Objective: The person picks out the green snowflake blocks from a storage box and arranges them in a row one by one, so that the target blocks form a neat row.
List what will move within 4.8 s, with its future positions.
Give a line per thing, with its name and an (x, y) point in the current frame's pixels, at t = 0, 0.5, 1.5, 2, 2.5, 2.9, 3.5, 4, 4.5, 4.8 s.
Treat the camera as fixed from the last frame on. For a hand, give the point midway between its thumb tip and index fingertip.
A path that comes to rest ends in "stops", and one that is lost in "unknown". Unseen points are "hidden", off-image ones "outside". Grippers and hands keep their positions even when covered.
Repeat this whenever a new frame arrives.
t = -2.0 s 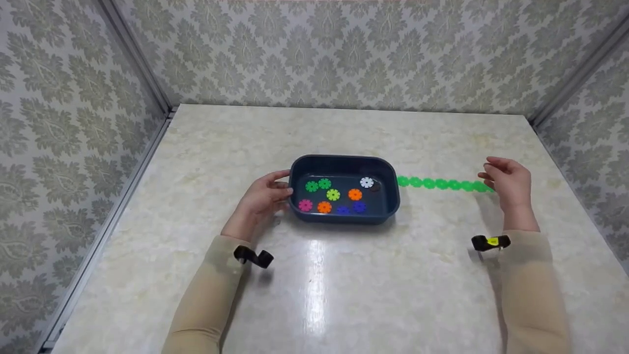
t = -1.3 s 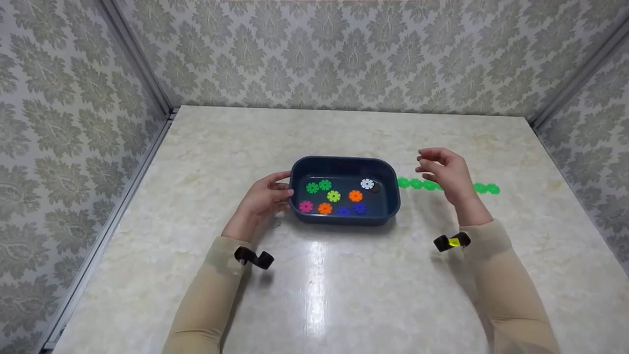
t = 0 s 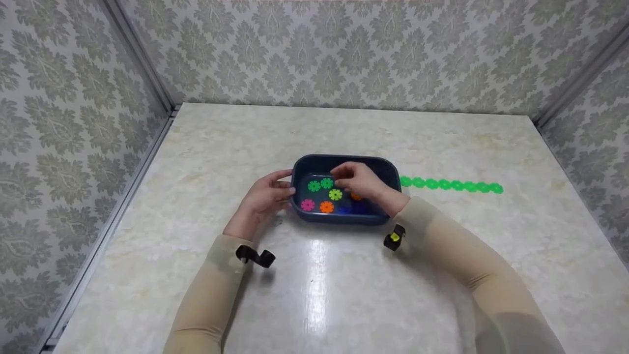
green snowflake block: (327, 183) (330, 187) (333, 194) (334, 192) (348, 187) (363, 183) (399, 177) (432, 176) (473, 177) (492, 178)
yellow snowflake block: (335, 195) (335, 196) (339, 207) stops
right hand: (328, 177) (322, 185) (328, 193) (326, 189) (344, 184) (358, 180) (394, 175) (426, 172) (467, 173) (486, 174)

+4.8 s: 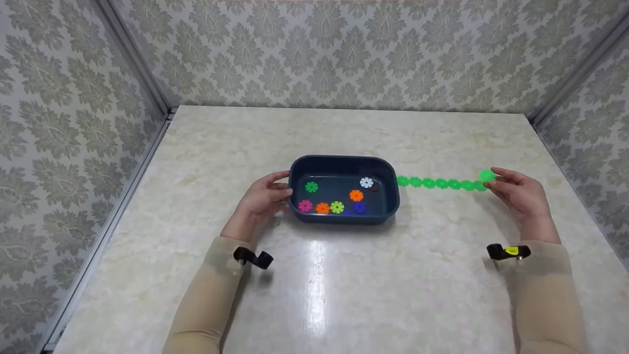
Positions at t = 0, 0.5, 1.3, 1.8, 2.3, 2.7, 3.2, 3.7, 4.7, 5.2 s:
green snowflake block: (487, 176) (508, 180) (506, 185) stops
right hand: (482, 173) (503, 178) (504, 181) (505, 180) (506, 179) (505, 176) (476, 157) (422, 146) (331, 166) (308, 177)

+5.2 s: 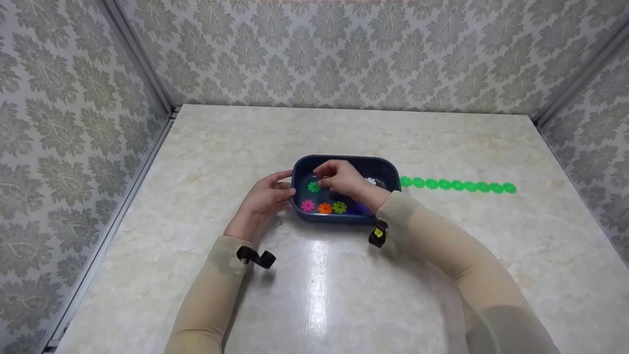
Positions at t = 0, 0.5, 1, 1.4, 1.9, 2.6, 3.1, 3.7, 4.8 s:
green snowflake block: (313, 187) (313, 187) (316, 192) (322, 192) (331, 186) (364, 176) (396, 170) (441, 168) (515, 177)
right hand: (311, 177) (307, 184) (309, 191) (314, 191) (324, 184) (359, 172) (392, 169) (437, 165) (508, 173)

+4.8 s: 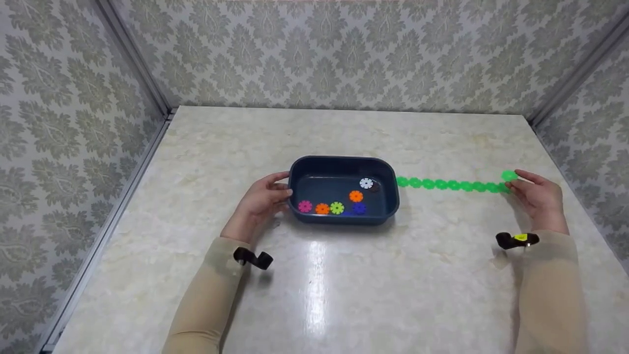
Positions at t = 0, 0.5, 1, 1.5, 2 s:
green snowflake block: (510, 176) (522, 184) (519, 187) stops
right hand: (503, 173) (515, 182) (518, 184) (519, 183) (525, 184)

